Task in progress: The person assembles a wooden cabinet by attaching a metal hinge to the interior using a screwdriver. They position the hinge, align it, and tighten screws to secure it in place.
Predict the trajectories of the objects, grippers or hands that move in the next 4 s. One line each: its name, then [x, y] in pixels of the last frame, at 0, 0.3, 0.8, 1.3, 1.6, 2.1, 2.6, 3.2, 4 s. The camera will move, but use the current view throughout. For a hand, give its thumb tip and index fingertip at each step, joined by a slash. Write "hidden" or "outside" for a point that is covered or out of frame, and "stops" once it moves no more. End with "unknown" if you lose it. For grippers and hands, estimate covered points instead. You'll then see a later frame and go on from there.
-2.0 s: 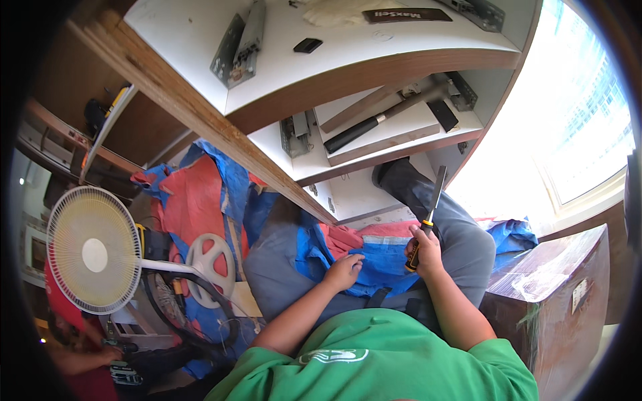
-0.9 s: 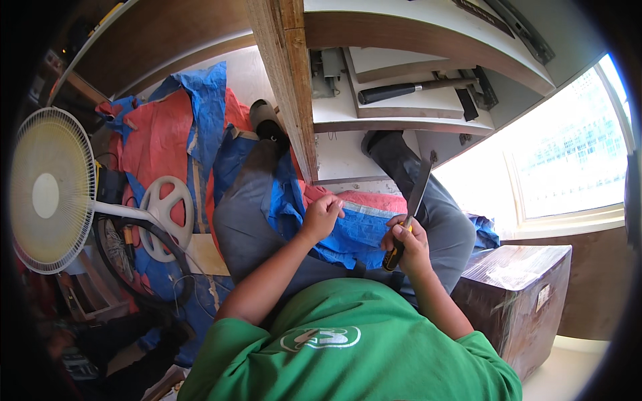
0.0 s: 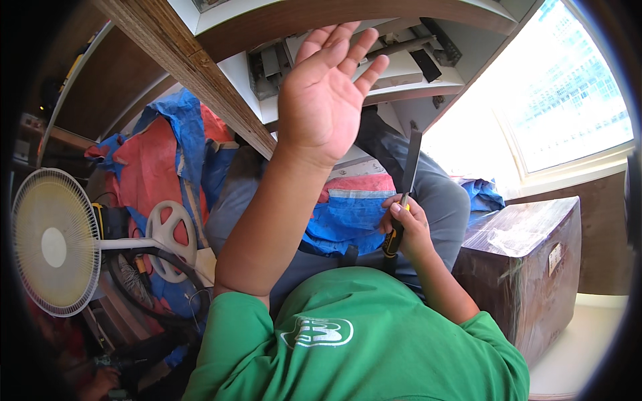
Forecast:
flat metal file with black and yellow handle: [405, 196] [416, 188] [349, 121] [378, 69] [369, 54] [435, 52] [474, 50] [462, 53] [466, 57]
left hand: [336, 39]/[345, 20] [351, 64]/[356, 49] [329, 107]/[351, 104] [363, 51]/[369, 73] [357, 35]/[370, 67] [433, 31]/[439, 65] [468, 32]/[477, 66] [460, 37]/[462, 71] [465, 42]/[463, 74]
right hand: [393, 206]/[385, 206] [408, 203]/[400, 193] [383, 161]/[389, 136] [405, 92]/[432, 99] [399, 75]/[426, 79] [455, 76]/[466, 77] [488, 67]/[494, 73] [481, 69]/[481, 73] [479, 75]/[474, 75]

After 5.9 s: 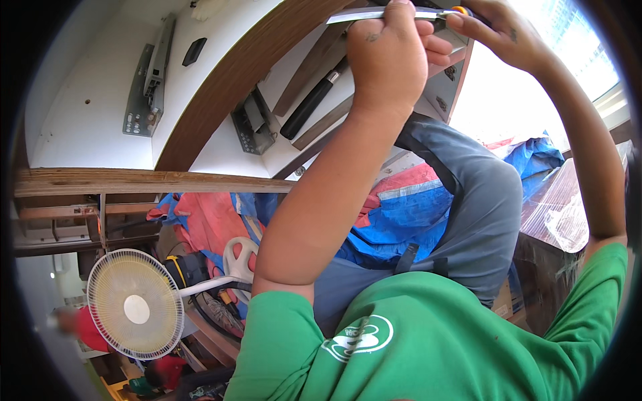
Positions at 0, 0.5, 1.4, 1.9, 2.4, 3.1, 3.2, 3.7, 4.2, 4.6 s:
flat metal file with black and yellow handle: [421, 13] [437, 10] [401, 13] [345, 36] [429, 13] [426, 11] [399, 17] [340, 43] [420, 17] [398, 18]
left hand: outside/[439, 32] outside/[445, 34] outside/[419, 25] [322, 23]/[357, 43] outside/[431, 33] outside/[428, 33] [383, 3]/[409, 33] [318, 31]/[352, 53] [396, 2]/[422, 38] [382, 3]/[409, 34]
right hand: [457, 18]/[482, 33] [457, 15]/[476, 31] [439, 20]/[467, 32] [397, 30]/[439, 26] [450, 20]/[474, 32] [440, 18]/[466, 32] [434, 25]/[465, 37] [391, 38]/[436, 35] [443, 28]/[454, 30] [436, 25]/[465, 36]

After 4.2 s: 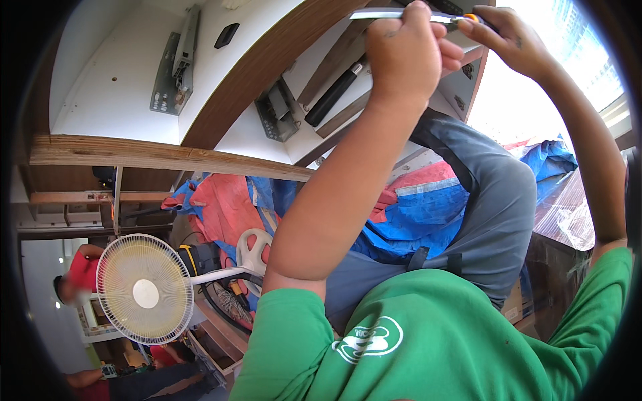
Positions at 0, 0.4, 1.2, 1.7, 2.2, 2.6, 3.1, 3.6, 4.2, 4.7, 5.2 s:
flat metal file with black and yellow handle: [439, 18] [419, 18] [407, 23] [361, 60] [512, 97] [460, 145] [456, 184] [468, 170] [465, 170] [465, 169] [434, 197]
left hand: [417, 3]/[442, 37] [405, 3]/[430, 33] [387, 5]/[411, 31] [338, 57]/[367, 78] [375, 141]/[381, 132] [365, 188]/[364, 177] [345, 178]/[339, 165] [308, 128]/[289, 109] [291, 93]/[288, 102] [320, 147]/[304, 132] [417, 223]/[410, 202]
right hand: [461, 28]/[472, 31] [455, 26]/[482, 37] [444, 28]/[474, 39] [404, 59]/[441, 54] [535, 115]/[542, 147] [467, 184]/[479, 198] [443, 206]/[451, 219] [455, 182]/[458, 195] [453, 184]/[458, 196] [452, 184]/[457, 196] [431, 220]/[431, 214]

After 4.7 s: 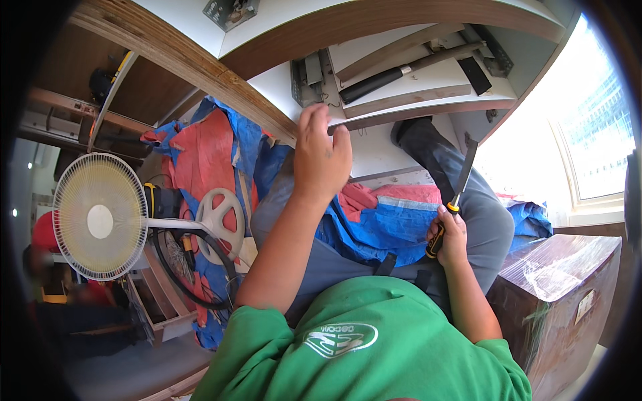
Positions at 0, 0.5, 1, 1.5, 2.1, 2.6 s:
flat metal file with black and yellow handle: [457, 197] [419, 213] [318, 209] [319, 199] [321, 199] [324, 198]
left hand: [340, 126]/[329, 107] [399, 231]/[396, 210] [340, 209]/[341, 202] [335, 199]/[338, 196] stops
right hand: [441, 207]/[441, 219] [411, 233]/[412, 228] [355, 176]/[351, 163] [327, 155]/[324, 152] [332, 159]/[314, 140] [332, 144]/[323, 134]

